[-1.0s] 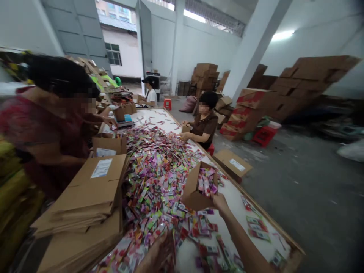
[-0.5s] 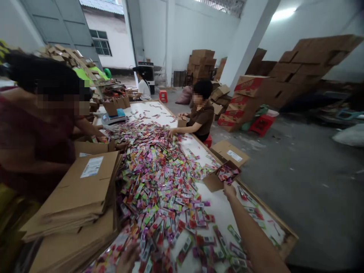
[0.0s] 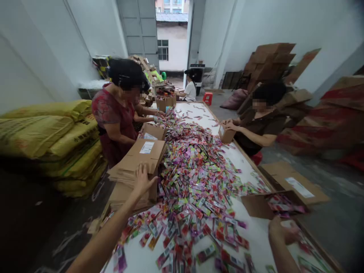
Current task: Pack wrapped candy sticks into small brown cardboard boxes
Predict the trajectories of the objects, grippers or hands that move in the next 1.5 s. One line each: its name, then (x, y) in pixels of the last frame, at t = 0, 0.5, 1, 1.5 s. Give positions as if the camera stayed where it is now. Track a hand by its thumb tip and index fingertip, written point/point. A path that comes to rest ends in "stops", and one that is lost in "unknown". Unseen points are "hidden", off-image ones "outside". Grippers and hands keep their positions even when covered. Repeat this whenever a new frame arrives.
small brown folding cardboard box: (141, 156) (137, 159) (165, 237) outside
left hand: (155, 176)/(146, 164) (133, 178)/(133, 174) outside/(148, 263) outside
right hand: (277, 217)/(291, 223) (214, 206)/(213, 204) (196, 194)/(193, 192) outside/(181, 259)

